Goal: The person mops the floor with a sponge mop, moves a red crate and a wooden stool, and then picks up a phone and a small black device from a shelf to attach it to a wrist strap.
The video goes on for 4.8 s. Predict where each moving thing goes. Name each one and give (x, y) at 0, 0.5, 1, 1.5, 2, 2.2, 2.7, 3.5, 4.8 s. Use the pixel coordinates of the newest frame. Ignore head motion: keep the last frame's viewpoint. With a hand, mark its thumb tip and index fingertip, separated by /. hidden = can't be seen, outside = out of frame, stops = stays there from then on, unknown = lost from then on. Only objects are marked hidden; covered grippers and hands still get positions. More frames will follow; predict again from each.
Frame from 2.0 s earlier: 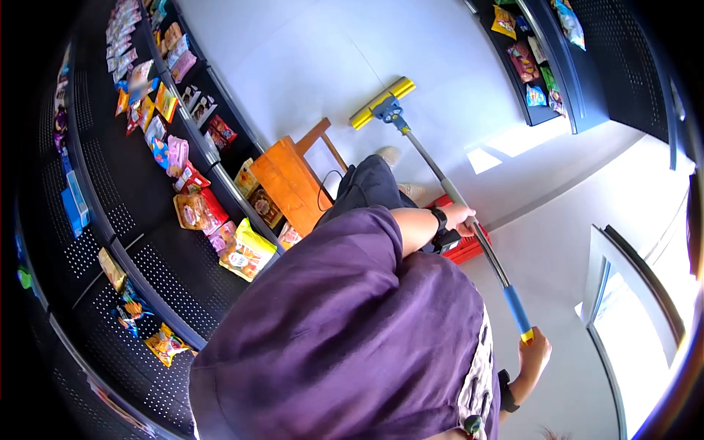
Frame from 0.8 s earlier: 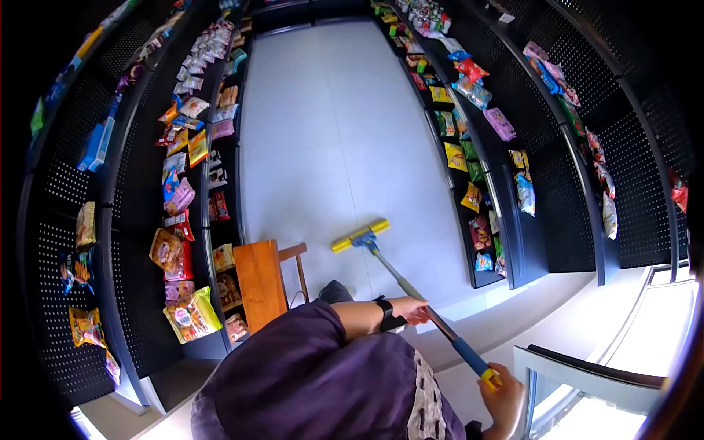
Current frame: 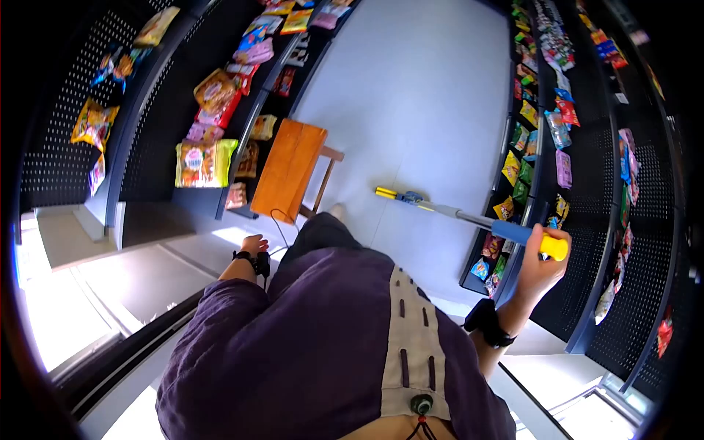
sponge mop with yellow head and blue grip: (449, 211) (430, 183) (429, 152) (435, 140) (448, 141) (456, 144) (458, 155) (458, 154) (340, 151)
left hand: (261, 234)/(263, 234) (263, 209)/(267, 211) (270, 237)/(273, 236) (241, 292)/(234, 299) (202, 300)/(197, 329) (199, 302)/(196, 330) (199, 299)/(196, 332) (197, 295)/(194, 326) (354, 189)/(363, 195)
right hand: (540, 226)/(547, 232) (535, 173)/(538, 174) (509, 94)/(509, 99) (495, 54)/(495, 63) (506, 62)/(505, 70) (516, 72)/(514, 79) (519, 79)/(519, 87) (520, 81)/(518, 86) (422, 132)/(432, 135)

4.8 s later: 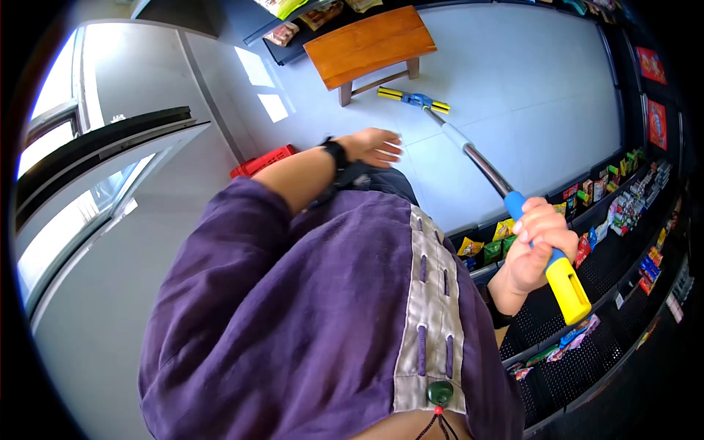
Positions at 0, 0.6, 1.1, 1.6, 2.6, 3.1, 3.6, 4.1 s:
sponge mop with yellow head and blue grip: (458, 137) (427, 178) (435, 200) (467, 209) (515, 229) (465, 219) (514, 129) (458, 208)
left hand: (398, 135)/(399, 144) (434, 170)/(433, 175) (419, 178)/(422, 183) (432, 178)/(434, 185) (503, 248)/(499, 247) (449, 244)/(446, 240) (490, 139)/(484, 141) (433, 236)/(421, 239)
right hand: (546, 243)/(541, 242) (462, 284)/(475, 293) (502, 328)/(519, 313) (536, 287)/(545, 287) (524, 359)/(521, 361) (447, 344)/(441, 341) (503, 229)/(513, 225) (422, 334)/(431, 334)

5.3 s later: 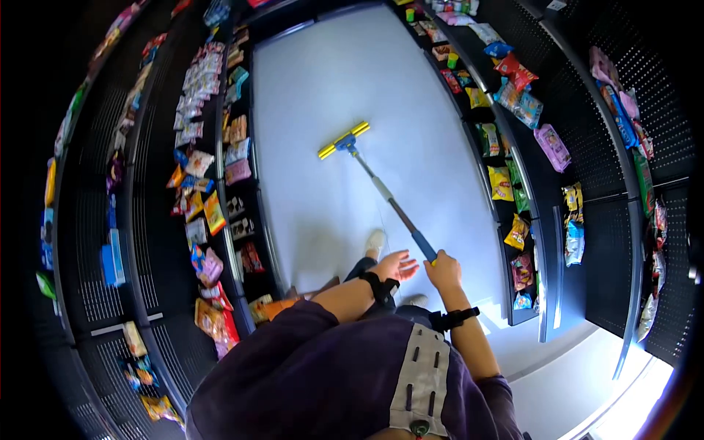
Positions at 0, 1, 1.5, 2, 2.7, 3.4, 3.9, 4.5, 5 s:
sponge mop with yellow head and blue grip: (383, 189) (435, 276) (400, 161) (421, 165) (471, 232) (471, 118) (491, 211) (464, 107) (503, 103)
left hand: (407, 251)/(408, 255) (448, 311)/(444, 315) (409, 184)/(411, 187) (435, 199)/(441, 204) (472, 262)/(471, 269) (472, 145)/(472, 150) (497, 247)/(495, 251) (461, 134)/(461, 137) (502, 137)/(505, 139)
right hand: (426, 262)/(439, 260) (461, 401)/(475, 396) (432, 244)/(445, 243) (466, 245)/(477, 241) (506, 342)/(517, 335) (507, 182)/(516, 180) (535, 314)/(543, 308) (507, 164)/(513, 154) (583, 141)/(593, 137)

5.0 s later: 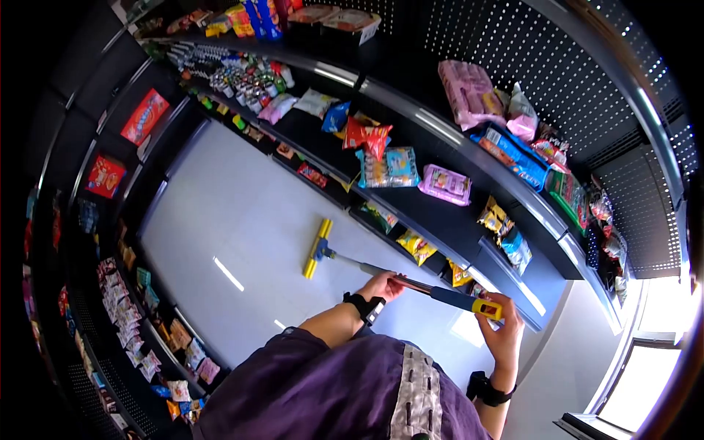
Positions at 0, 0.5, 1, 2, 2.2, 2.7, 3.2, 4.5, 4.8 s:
sponge mop with yellow head and blue grip: (376, 272) (405, 248) (382, 198) (376, 196) (362, 206) (382, 198) (431, 186) (438, 179) (438, 179)
left hand: (394, 272)/(398, 273) (385, 240)/(384, 245) (352, 195)/(357, 189) (351, 164)/(351, 160) (329, 172)/(329, 171) (355, 163)/(357, 160) (391, 151)/(401, 154) (558, 216)/(562, 221) (600, 203)/(601, 200)
right hand: (481, 313)/(492, 297) (476, 290)/(499, 252) (523, 289)/(524, 276) (505, 352)/(510, 341) (503, 355)/(507, 344) (525, 349)/(531, 338) (599, 315)/(607, 309) (592, 269)/(597, 258) (585, 258)/(584, 254)

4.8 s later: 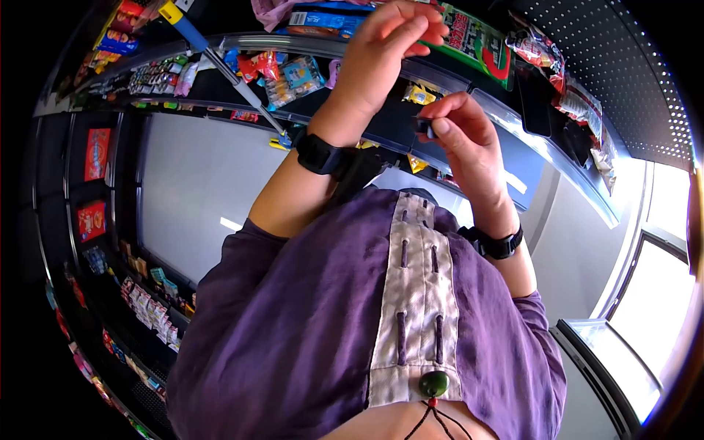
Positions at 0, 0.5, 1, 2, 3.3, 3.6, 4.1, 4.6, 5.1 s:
small black clip-on device: (425, 128) (409, 146) (406, 156) (376, 169) (373, 158) (373, 161) (364, 153) hidden hidden
left hand: (422, 20)/(437, 17) (411, 42)/(418, 38) (412, 67)/(418, 63) (394, 49)/(402, 49) (393, 70)/(397, 65) (391, 69)/(396, 66) (387, 61)/(392, 59) (371, 35)/(376, 35) (356, 37)/(359, 34)
right hand: (437, 122)/(439, 115) (433, 155)/(422, 125) (422, 168)/(408, 135) (384, 177)/(382, 157) (387, 167)/(371, 142) (387, 174)/(371, 149) (380, 192)/(370, 144) (357, 171)/(361, 97) (352, 167)/(352, 103)

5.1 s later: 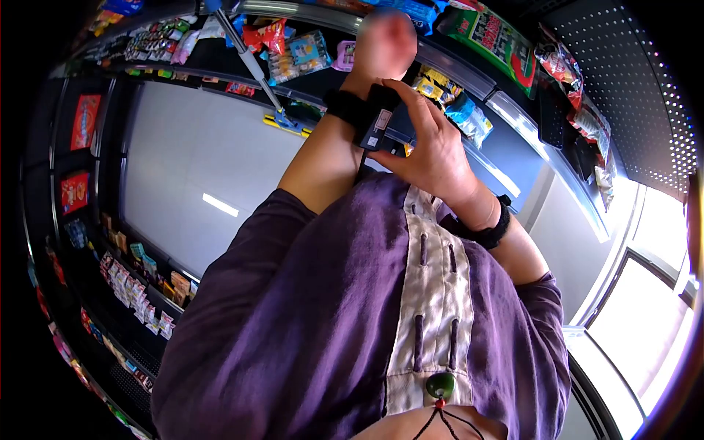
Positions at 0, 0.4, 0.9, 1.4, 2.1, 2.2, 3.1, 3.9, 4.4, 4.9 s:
small black clip-on device: hidden hidden hidden hidden hidden hidden (602, 188) (562, 189) (551, 240) (558, 243)
left hand: (393, 18)/(397, 16) (409, 18)/(415, 19) (455, 33)/(460, 31) (512, 51)/(519, 49) (538, 71)/(544, 71) (538, 71)/(543, 72) (572, 145)/(572, 147) (564, 184)/(566, 179) (545, 240)/(559, 240) (557, 243)/(566, 245)
right hand: (380, 153)/(395, 84) (394, 159)/(404, 91) (440, 181)/(473, 109) (471, 186)/(511, 130) (485, 192)/(521, 147) (492, 195)/(529, 146) (598, 192)/(608, 189) (615, 201)/(610, 184) (598, 181)/(596, 169) (593, 174)/(590, 162)

